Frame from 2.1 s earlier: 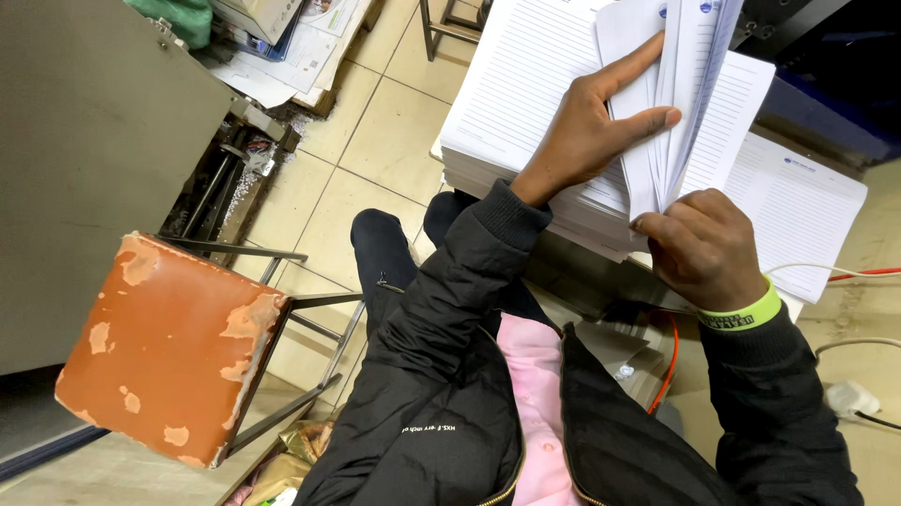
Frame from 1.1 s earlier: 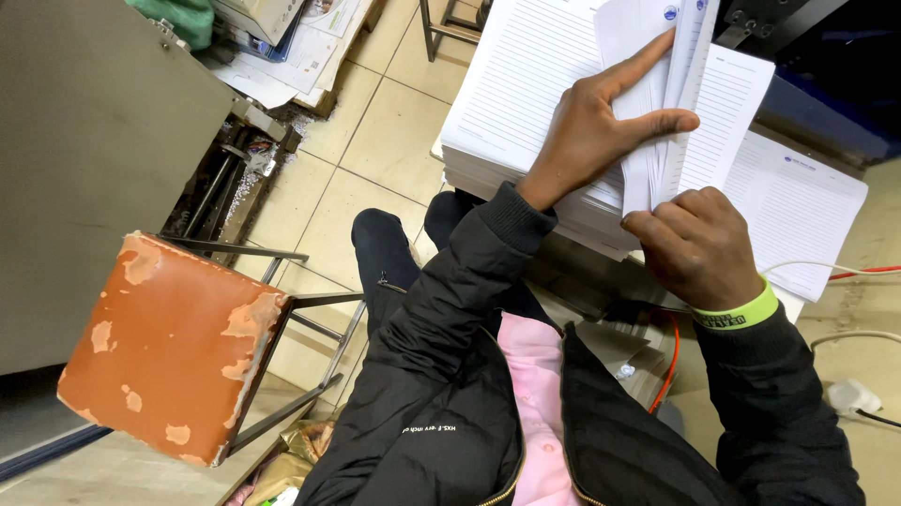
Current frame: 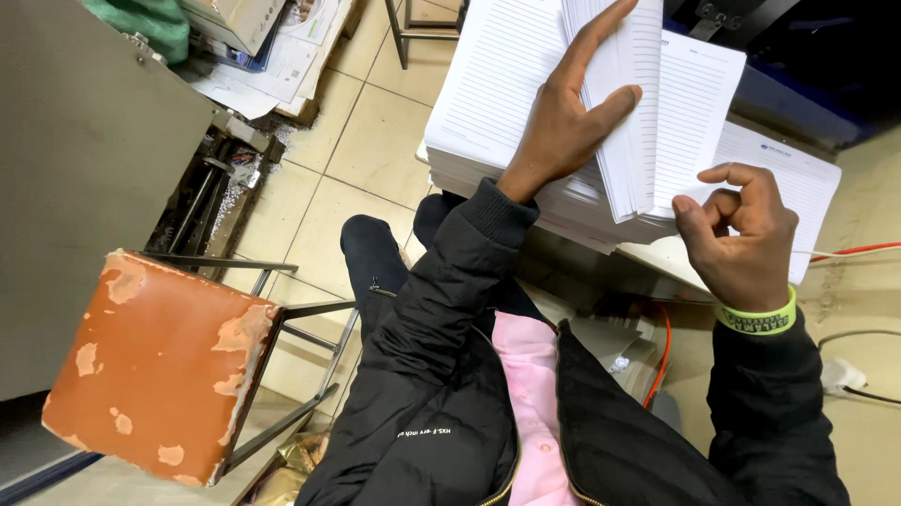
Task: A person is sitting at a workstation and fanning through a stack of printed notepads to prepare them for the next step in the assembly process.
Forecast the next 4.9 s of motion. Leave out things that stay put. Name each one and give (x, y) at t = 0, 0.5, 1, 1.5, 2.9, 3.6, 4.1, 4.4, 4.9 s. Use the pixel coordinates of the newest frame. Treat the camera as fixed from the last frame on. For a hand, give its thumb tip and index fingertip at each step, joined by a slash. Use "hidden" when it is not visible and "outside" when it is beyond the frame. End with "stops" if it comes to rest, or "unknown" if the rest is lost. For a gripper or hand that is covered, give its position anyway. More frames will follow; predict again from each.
bunch of lined notepad sheets: (624, 84) (643, 84) (649, 83) (650, 82) (645, 86) (645, 87) (645, 87) (647, 89) (652, 92)
left hand: (635, 89)/(629, 3) (617, 92)/(662, 48) (678, 111)/(658, 31) (670, 112)/(653, 31) (668, 120)/(644, 21) (665, 120)/(641, 23) (661, 120)/(638, 25) (662, 120)/(638, 24) (646, 105)/(667, 26)
right hand: (685, 191)/(708, 180) (627, 205)/(612, 217) (623, 213)/(624, 235) stops

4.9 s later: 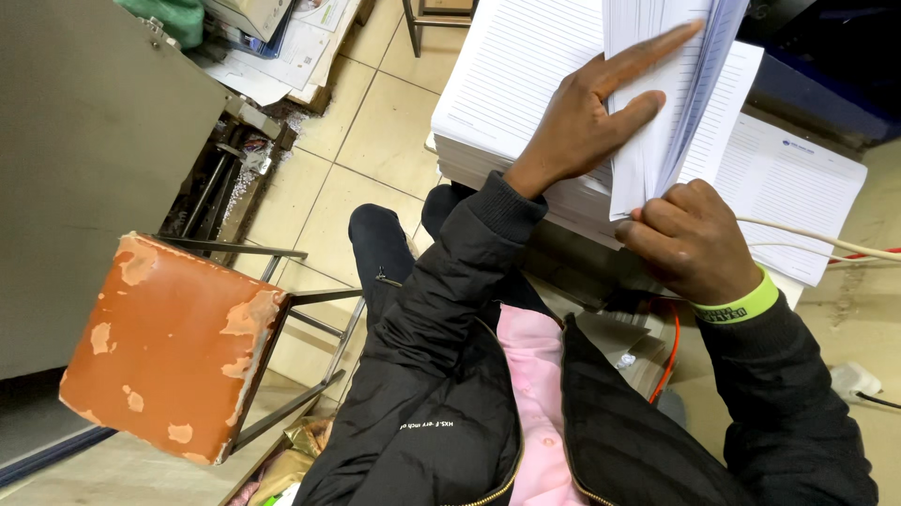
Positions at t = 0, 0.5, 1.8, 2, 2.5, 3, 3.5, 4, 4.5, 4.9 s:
bunch of lined notepad sheets: (667, 84) (660, 84) (641, 87) (645, 88) stops
left hand: (660, 98)/(685, 15) (688, 118)/(674, 21) (648, 92)/(665, 7) (642, 91)/(677, 62) (677, 92)/(676, 36) (679, 111)/(672, 35) (678, 111)/(670, 38) (677, 110)/(668, 37) (688, 93)/(680, 35) (682, 112)/(674, 34)
right hand: (633, 209)/(630, 232) (629, 210)/(629, 230) (713, 173)/(724, 178) (700, 183)/(695, 189) (634, 203)/(630, 227) (644, 206)/(633, 227) stops

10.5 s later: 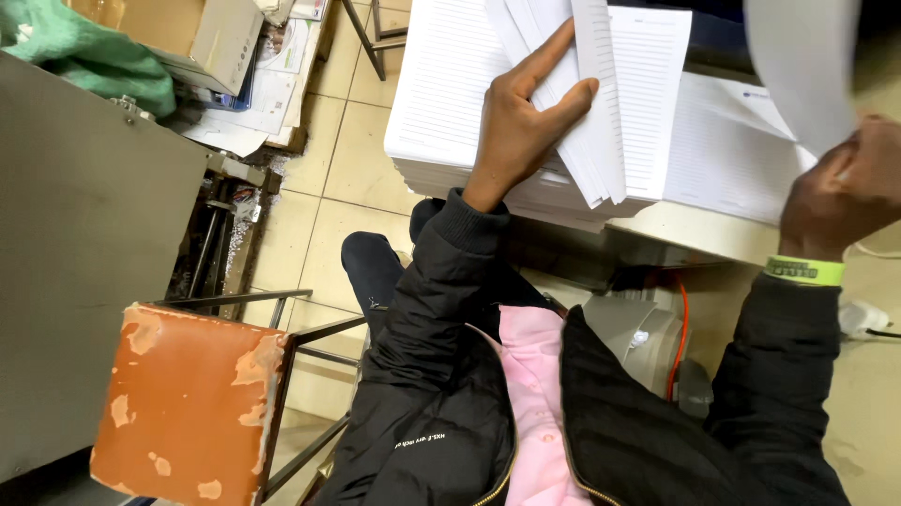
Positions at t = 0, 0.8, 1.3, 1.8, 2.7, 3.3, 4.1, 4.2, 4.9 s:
bunch of lined notepad sheets: (580, 82) (582, 79) (579, 78) (567, 79) (573, 46) (595, 33) (594, 45) (605, 36) (599, 37)
paper sheet with faint diagram: hidden (735, 139) (698, 188) stops
left hand: (592, 82)/(577, 14) (595, 81)/(579, 12) (593, 82)/(576, 13) (587, 85)/(568, 2) (470, 22)/outside (465, 55)/outside (462, 55)/(448, 35) (461, 45)/(461, 34) (467, 52)/(449, 21)

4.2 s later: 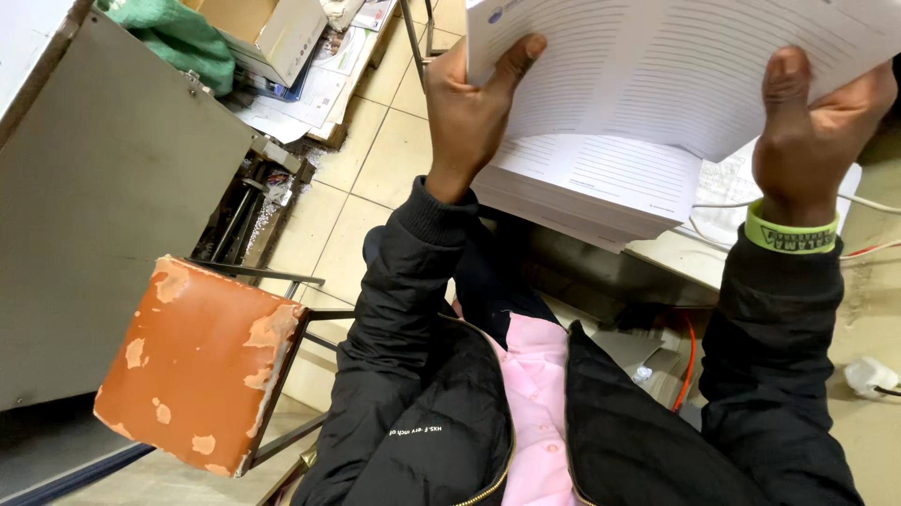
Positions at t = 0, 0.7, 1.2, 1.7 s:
left hand: (534, 47)/(531, 42) (537, 55)/(523, 30) (536, 53)/(530, 35) (531, 87)/(519, 73)
right hand: (791, 50)/(867, 9) (808, 30)/outside (837, 16)/(838, 69) (749, 80)/(786, 40)

